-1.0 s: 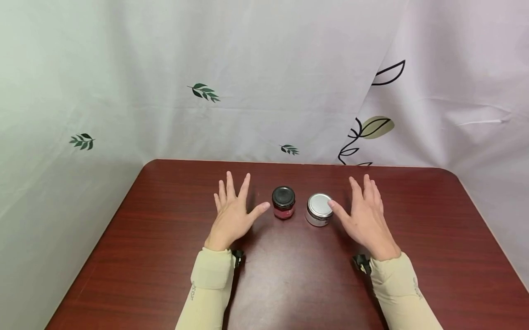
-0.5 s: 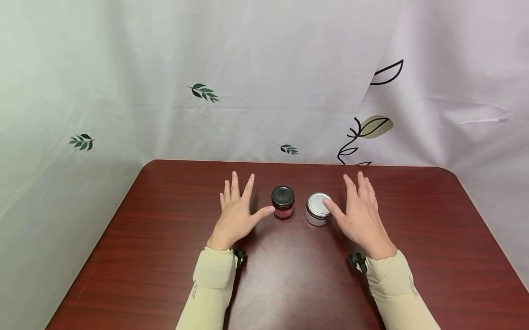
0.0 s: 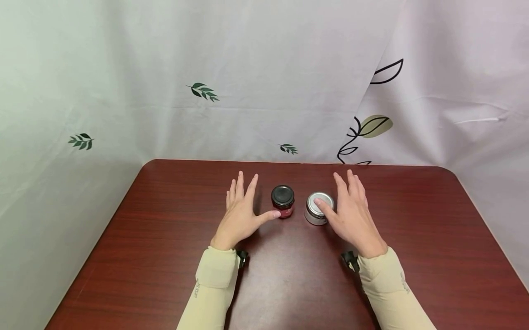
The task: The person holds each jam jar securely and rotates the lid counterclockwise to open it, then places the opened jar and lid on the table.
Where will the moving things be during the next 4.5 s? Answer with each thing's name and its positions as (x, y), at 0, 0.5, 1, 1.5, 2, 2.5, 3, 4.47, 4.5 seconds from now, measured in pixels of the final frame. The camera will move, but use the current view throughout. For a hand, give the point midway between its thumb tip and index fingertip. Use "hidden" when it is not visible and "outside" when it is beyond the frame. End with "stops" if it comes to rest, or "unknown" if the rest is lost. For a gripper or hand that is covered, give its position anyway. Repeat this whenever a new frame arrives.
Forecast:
right hand: (325, 188) (315, 187) (306, 187) (298, 186) (289, 188) (279, 192) (277, 194) stops

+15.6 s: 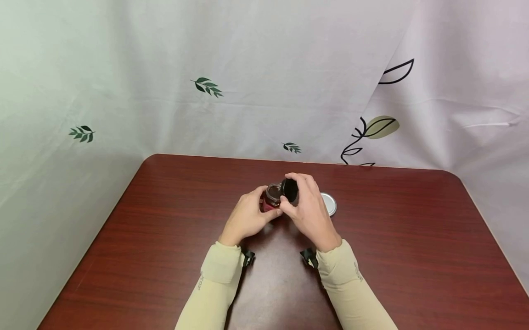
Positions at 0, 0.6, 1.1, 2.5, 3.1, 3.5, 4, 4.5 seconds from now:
small glass jam jar with red label: (272, 199) (271, 199) (272, 196) (265, 195) (261, 194) stops
left hand: (273, 202) (272, 202) (270, 202) (263, 198) (260, 198) stops
right hand: (281, 188) (283, 187) (285, 187) (281, 193) (280, 195) (279, 196) stops

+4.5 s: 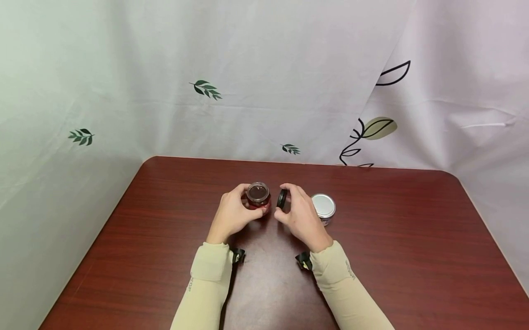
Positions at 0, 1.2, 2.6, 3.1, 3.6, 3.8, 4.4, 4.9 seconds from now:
right hand: (276, 199) (278, 203) (278, 206) (279, 208) stops

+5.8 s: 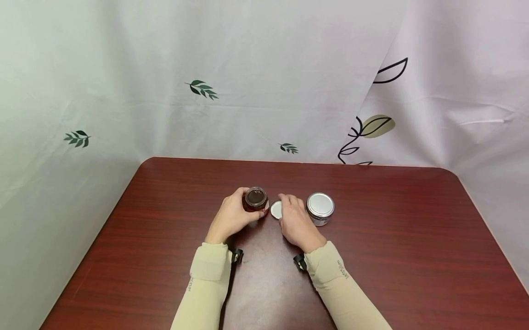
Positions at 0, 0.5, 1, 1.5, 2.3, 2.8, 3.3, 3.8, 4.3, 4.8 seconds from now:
right hand: (277, 208) (276, 203) (277, 200) (278, 197) (285, 195) (291, 193) (297, 193) (302, 192) (306, 192) (310, 191)

